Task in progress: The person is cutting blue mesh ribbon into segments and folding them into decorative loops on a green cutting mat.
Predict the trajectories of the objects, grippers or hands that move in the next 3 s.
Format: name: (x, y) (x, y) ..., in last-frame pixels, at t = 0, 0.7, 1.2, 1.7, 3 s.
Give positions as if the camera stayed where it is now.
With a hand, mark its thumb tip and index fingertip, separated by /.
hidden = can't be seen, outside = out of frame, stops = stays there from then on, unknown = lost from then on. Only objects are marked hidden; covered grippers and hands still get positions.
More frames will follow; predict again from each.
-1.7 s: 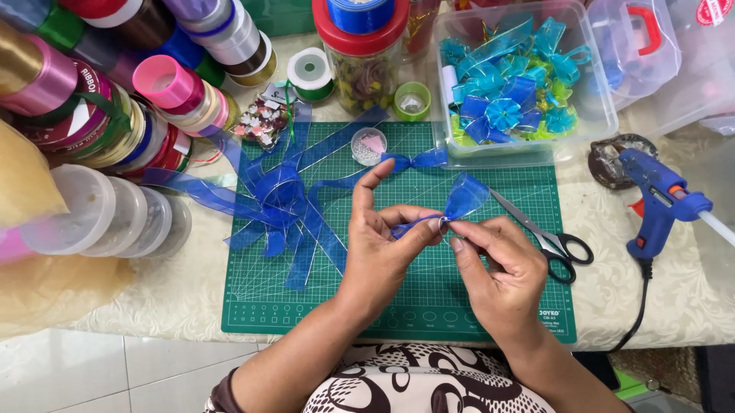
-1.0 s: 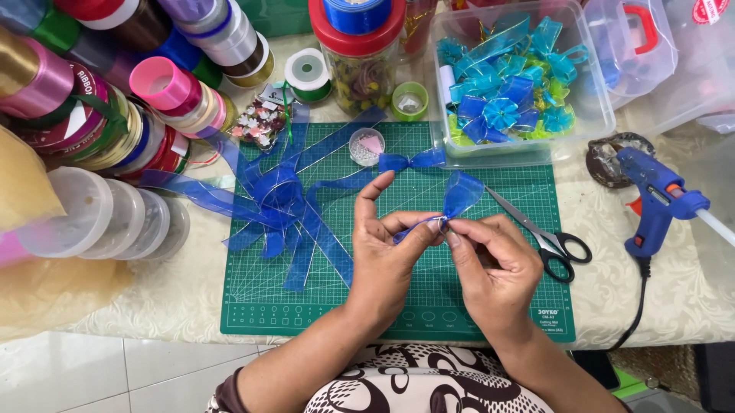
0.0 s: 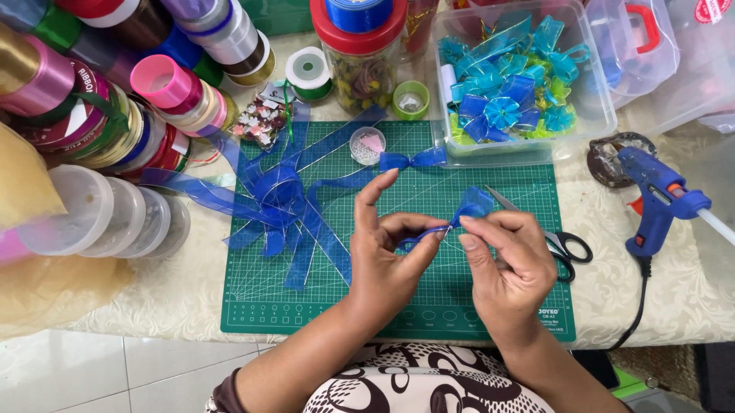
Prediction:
blue mesh ribbon bow: (451, 224) (405, 190) (380, 182) (403, 193) (436, 233)
needle with white thread: (452, 231) (560, 260) (535, 249) (505, 236) (484, 255)
left hand: (441, 233)/(398, 177) (397, 201)/(349, 156) (373, 185)/(314, 132) (393, 198)/(348, 142) (430, 232)/(405, 167)
right hand: (463, 236)/(467, 218) outside/(716, 356) unknown

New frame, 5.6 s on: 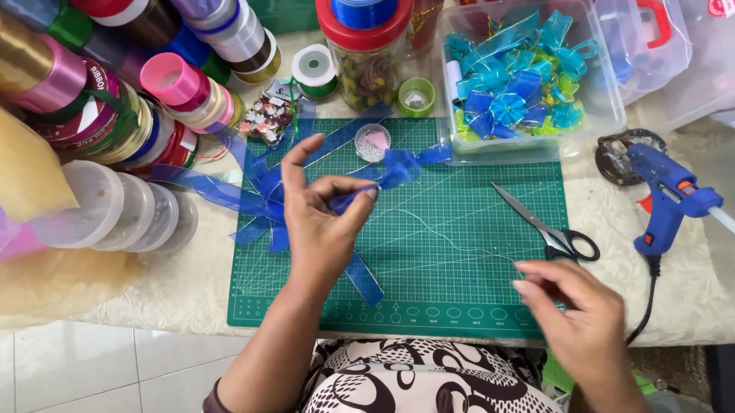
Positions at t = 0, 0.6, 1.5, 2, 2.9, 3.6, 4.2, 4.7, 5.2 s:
blue mesh ribbon bow: (379, 185) (409, 203) (445, 227) (446, 228) (447, 228) (455, 229) (456, 219) (316, 152) (316, 153)
needle with white thread: (457, 245) (458, 248) (451, 239) (448, 240) (448, 240) (458, 234) (493, 237) (479, 227) (469, 219)
left hand: (370, 189)/(321, 142) (401, 204)/(368, 155) (438, 232)/(414, 177) (438, 229)/(411, 177) (440, 230)/(406, 174) (451, 235)/(412, 175) (445, 223)/(427, 169) (313, 159)/(248, 124) (311, 157)/(239, 122)
right hand: (526, 286)/(526, 267) (497, 268)/(496, 253) (458, 245)/(458, 233) (455, 244)/(456, 232) (456, 241)/(455, 232) (460, 244)/(468, 229) (551, 254)/(541, 257) unknown

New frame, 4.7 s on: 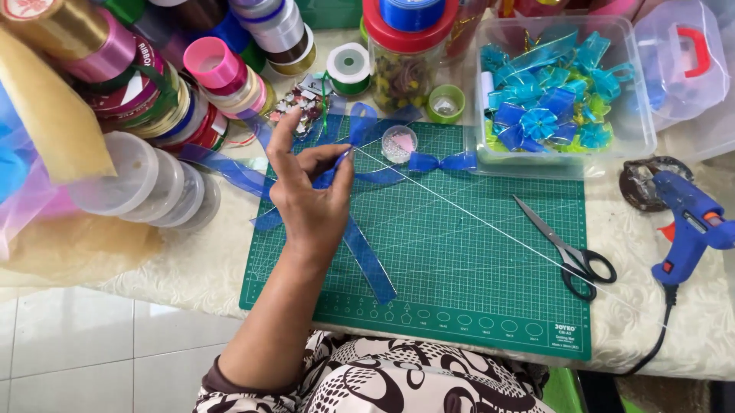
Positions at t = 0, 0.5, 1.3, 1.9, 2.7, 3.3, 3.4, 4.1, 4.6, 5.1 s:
blue mesh ribbon bow: (351, 148) (353, 150) (441, 197) (450, 199) (472, 209) (473, 210) (473, 210) (461, 193) (479, 202) (468, 184)
black-handled scissors: (566, 252) (566, 252) (567, 255) (542, 267) (522, 264) (518, 262) (517, 262) (567, 240) (577, 238) (577, 238)
needle with white thread: (494, 239) (483, 231) (490, 269) (485, 263) (487, 273) (489, 272) (489, 271) (488, 268) (488, 268) (474, 244)
left hand: (346, 154)/(292, 114) (344, 153)/(283, 112) (423, 199)/(389, 144) (433, 199)/(403, 145) (450, 211)/(421, 152) (454, 212)/(423, 152) (453, 212)/(424, 152) (443, 193)/(416, 145) (459, 204)/(431, 149) (454, 185)/(439, 131)

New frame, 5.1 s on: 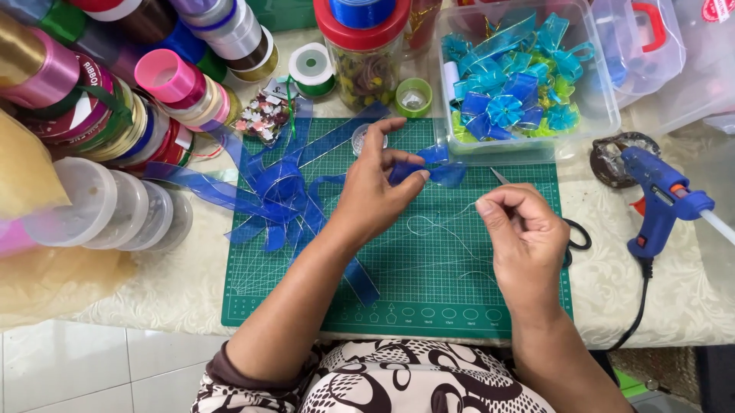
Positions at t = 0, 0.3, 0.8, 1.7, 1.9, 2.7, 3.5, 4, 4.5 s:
needle with white thread: (454, 232) (458, 228) (447, 235) (449, 246) (453, 249) (468, 197) (486, 101) (469, 90) (470, 93)
left hand: (423, 176)/(403, 122) (404, 165)/(411, 157) (450, 235)/(451, 236) (450, 254)/(447, 248) (452, 256)/(449, 250) (470, 207)/(457, 202) (490, 101)/(493, 73) (473, 86)/(471, 53) (474, 85)/(476, 53)
right hand: (483, 198)/(481, 203) (509, 197)/(508, 208) (450, 238)/(450, 246) (457, 249)/(456, 252) (461, 252)/(461, 251) (477, 194)/(478, 187) (498, 80)/(488, 90) (482, 74)/(472, 84) (486, 72)/(471, 82)

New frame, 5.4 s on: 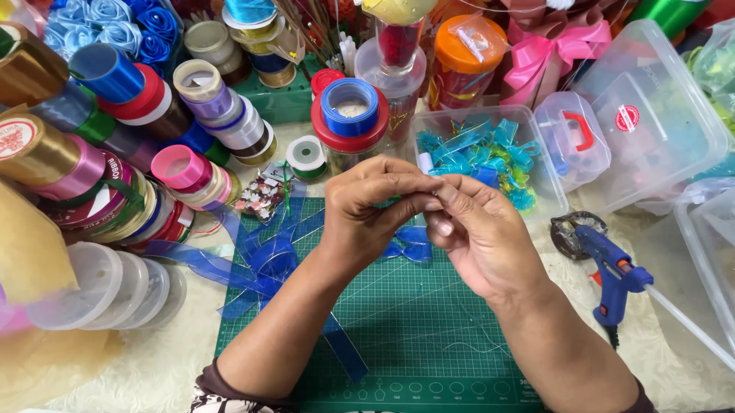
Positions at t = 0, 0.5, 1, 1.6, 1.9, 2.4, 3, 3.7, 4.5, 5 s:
needle with white thread: (436, 192) (432, 193) (425, 194) (424, 194) (427, 192) (431, 193) (420, 191) (420, 196) (429, 193) (427, 193)
left hand: (442, 197)/(441, 181) (436, 197)/(435, 180) (439, 212)/(429, 176) (416, 197)/(418, 141) (416, 193)/(422, 149) (426, 195)/(430, 184) (403, 176)/(411, 174) (409, 198)/(419, 153) (425, 203)/(430, 184) (414, 197)/(419, 190)

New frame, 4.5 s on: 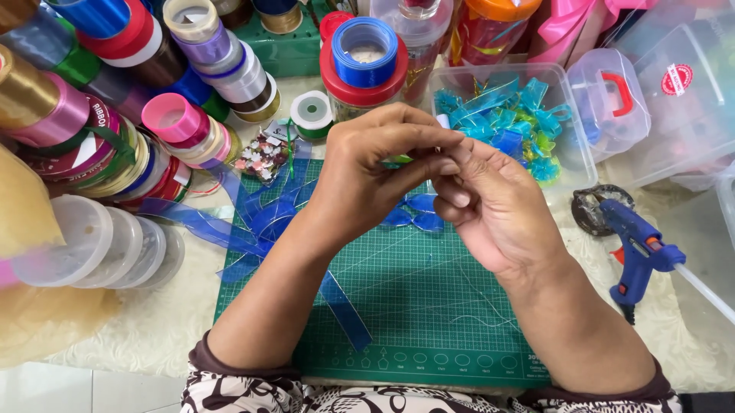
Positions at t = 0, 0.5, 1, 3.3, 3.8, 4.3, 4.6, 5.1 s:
needle with white thread: (455, 149) (453, 149) (476, 158) hidden hidden (491, 279) (507, 234) (486, 273)
blue mesh ribbon strip: hidden hidden hidden (356, 218) (364, 169) (349, 172) (360, 174) (369, 142)
small round clear bead container: hidden hidden hidden (364, 185) (394, 172) stops
left hand: (451, 160)/(459, 136) (442, 150)/(448, 142) (427, 148)/(430, 151) (352, 205)/(355, 170) (361, 196)/(351, 176) (338, 199)/(329, 183) (347, 183)/(338, 174) (363, 77)/(346, 80)
right hand: (460, 146)/(441, 148) (463, 153)/(451, 146) (516, 150)/(524, 150) unknown

